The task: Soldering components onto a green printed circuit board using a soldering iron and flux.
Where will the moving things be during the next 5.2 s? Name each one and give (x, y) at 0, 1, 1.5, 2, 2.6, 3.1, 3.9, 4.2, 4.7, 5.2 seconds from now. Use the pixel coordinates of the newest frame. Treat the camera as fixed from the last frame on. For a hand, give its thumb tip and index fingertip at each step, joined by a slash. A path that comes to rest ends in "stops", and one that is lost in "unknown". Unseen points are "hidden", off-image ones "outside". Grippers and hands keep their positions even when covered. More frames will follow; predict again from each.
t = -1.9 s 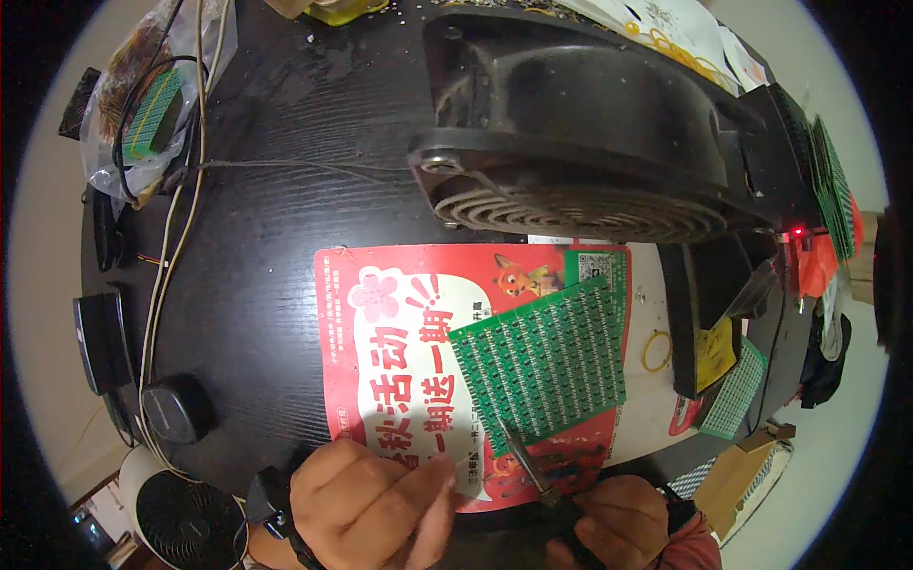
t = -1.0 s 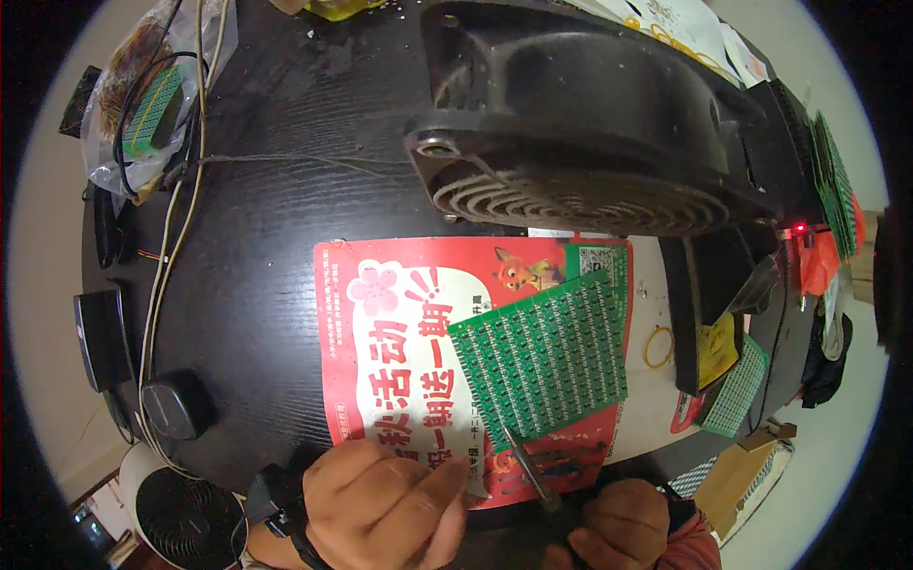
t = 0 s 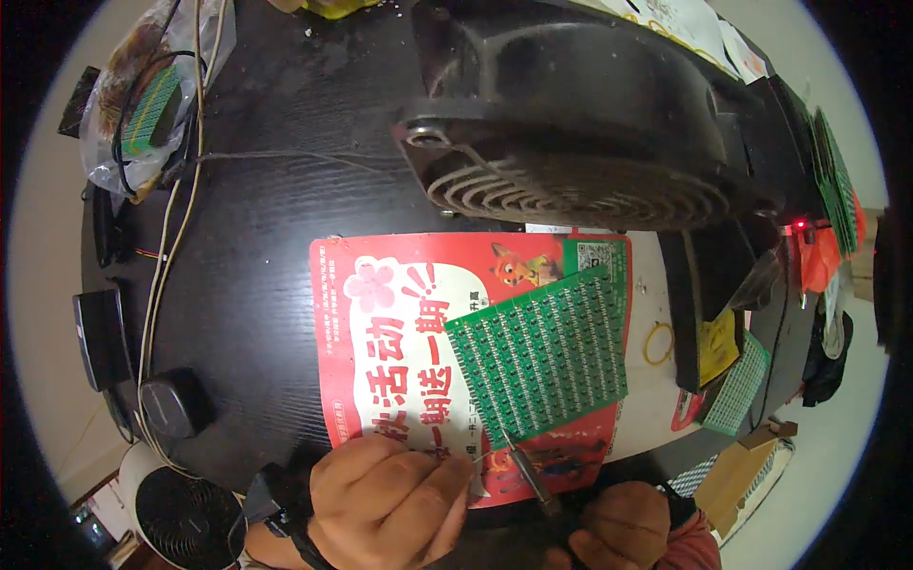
green circuit board: (539, 355) (539, 355) (539, 355) (539, 355) (539, 355) (539, 355) (539, 355) (539, 355) (539, 355) (551, 421)
soldering iron with black handle: (555, 513) (560, 516) (559, 515) (576, 514) (609, 516) (756, 385) (576, 463) (561, 462) (627, 490) (662, 482)
thin solder wire: (482, 455) (486, 452) (472, 445) (453, 435) (435, 415) (417, 394) (410, 397) (410, 402) hidden hidden
left hand: (457, 486)/(472, 467) (458, 482)/(474, 461) (445, 472)/(455, 459) (417, 461)/(423, 448) (274, 558)/(248, 544) (375, 421)/(368, 405) (382, 419)/(365, 417) (380, 425)/(371, 417) (450, 457)/(433, 437) (483, 447)/(503, 401)
right hand: (528, 556)/(562, 536) (530, 556)/(565, 536) (532, 555)/(568, 534) (541, 556)/(580, 533) (593, 553)/(644, 529) (725, 415)/(769, 377) (534, 476)/(552, 441) (523, 489)/(533, 447) (553, 515)/(580, 481) (631, 513)/(672, 474)

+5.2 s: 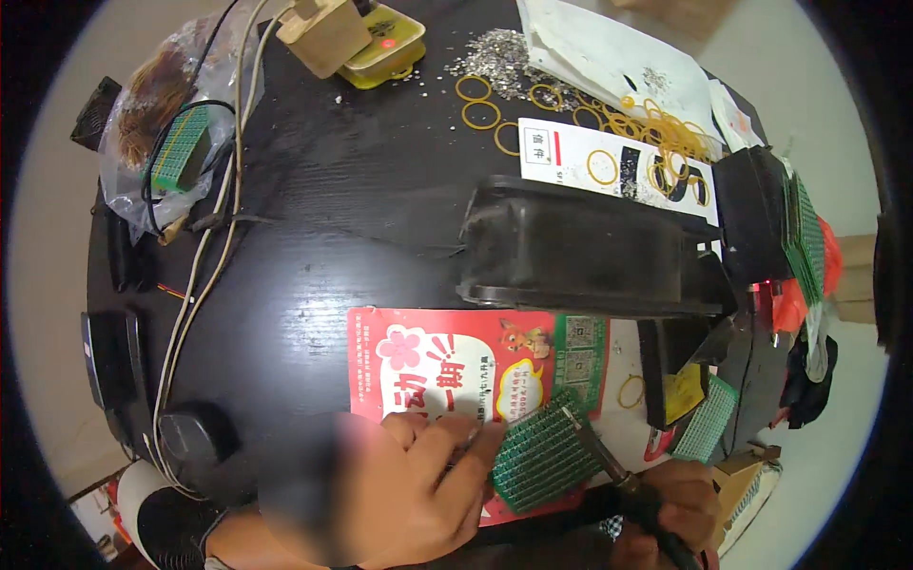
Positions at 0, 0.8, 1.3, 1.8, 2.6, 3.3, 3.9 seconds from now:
soldering iron with black handle: (638, 500) (639, 491) (613, 464) (605, 468) (595, 476) (589, 480) (589, 486)
thin solder wire: hidden hidden (468, 448) (476, 436) (481, 433) stops
left hand: (487, 474)/(505, 438) (486, 489)/(493, 461) (439, 465)/(464, 428) (449, 458)/(461, 444) (457, 460)/(465, 448) stops
right hand: (612, 526)/(645, 493) (602, 523)/(624, 494) (605, 505)/(632, 463) (595, 505)/(622, 467) (578, 508)/(591, 481) (568, 516)/(588, 490) (563, 517)/(581, 494)

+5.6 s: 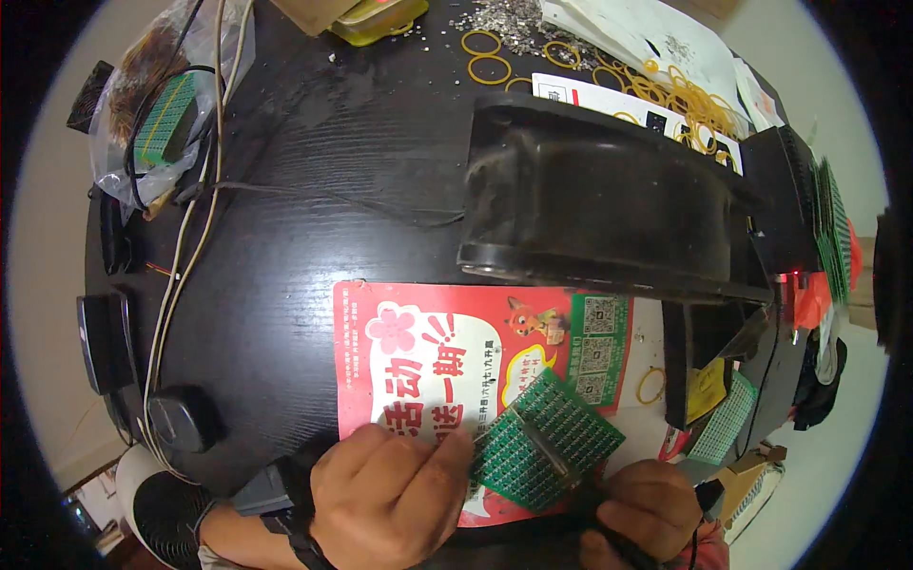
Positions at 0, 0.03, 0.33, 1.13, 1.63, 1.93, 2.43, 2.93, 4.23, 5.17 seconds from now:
soldering iron with black handle: (586, 499) (586, 499) (573, 496) (583, 502) (577, 506) (577, 504) (572, 504) (573, 504) (577, 504) (568, 509)
thin solder wire: (485, 427) (484, 428) (472, 427) (486, 428) (485, 429) (486, 430) (412, 505) (444, 471) (458, 463) (457, 459)
left hand: (453, 466)/(471, 442) (454, 465)/(473, 441) (443, 467)/(462, 440) (451, 463)/(474, 438) (453, 459)/(476, 434) (449, 461)/(469, 442) (378, 502)/(393, 488) (430, 492)/(431, 478) (455, 485)/(440, 472) (452, 483)/(437, 470)
right hand: (562, 527)/(582, 508) (562, 527)/(580, 509) (554, 520)/(570, 501) (555, 529)/(578, 510) (550, 529)/(571, 512) (547, 523)/(570, 508) (553, 540)/(568, 515) (558, 537)/(568, 517) (559, 544)/(578, 523) (537, 534)/(562, 512)

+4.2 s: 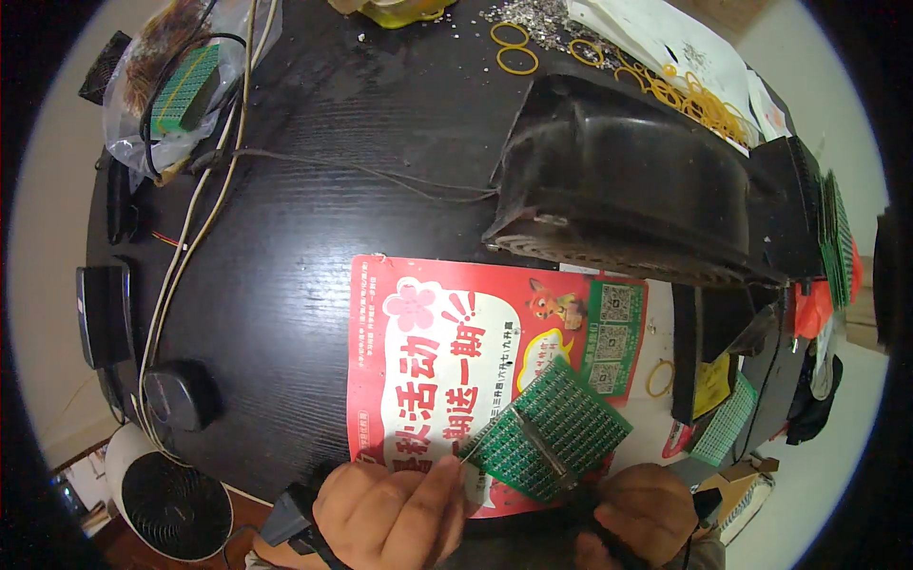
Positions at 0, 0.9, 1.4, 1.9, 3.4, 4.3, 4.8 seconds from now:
soldering iron with black handle: (582, 497) (575, 501) (570, 507) (566, 506) (618, 513) (578, 506) (571, 512)
thin solder wire: (475, 446) (473, 442) (472, 442) (470, 444) (456, 466) (464, 459) (458, 463)
left hand: (468, 470)/(457, 454) (465, 467)/(454, 453) (453, 473)/(452, 453) (459, 481)/(461, 456) (429, 501)/(440, 482) (438, 499)/(447, 479) (444, 483)/(445, 465)
right hand: (562, 539)/(583, 517) (543, 526)/(570, 504) (546, 537)/(563, 518) (542, 534)/(559, 511) (639, 518)/(666, 489) (544, 517)/(563, 490) (540, 529)/(560, 501)

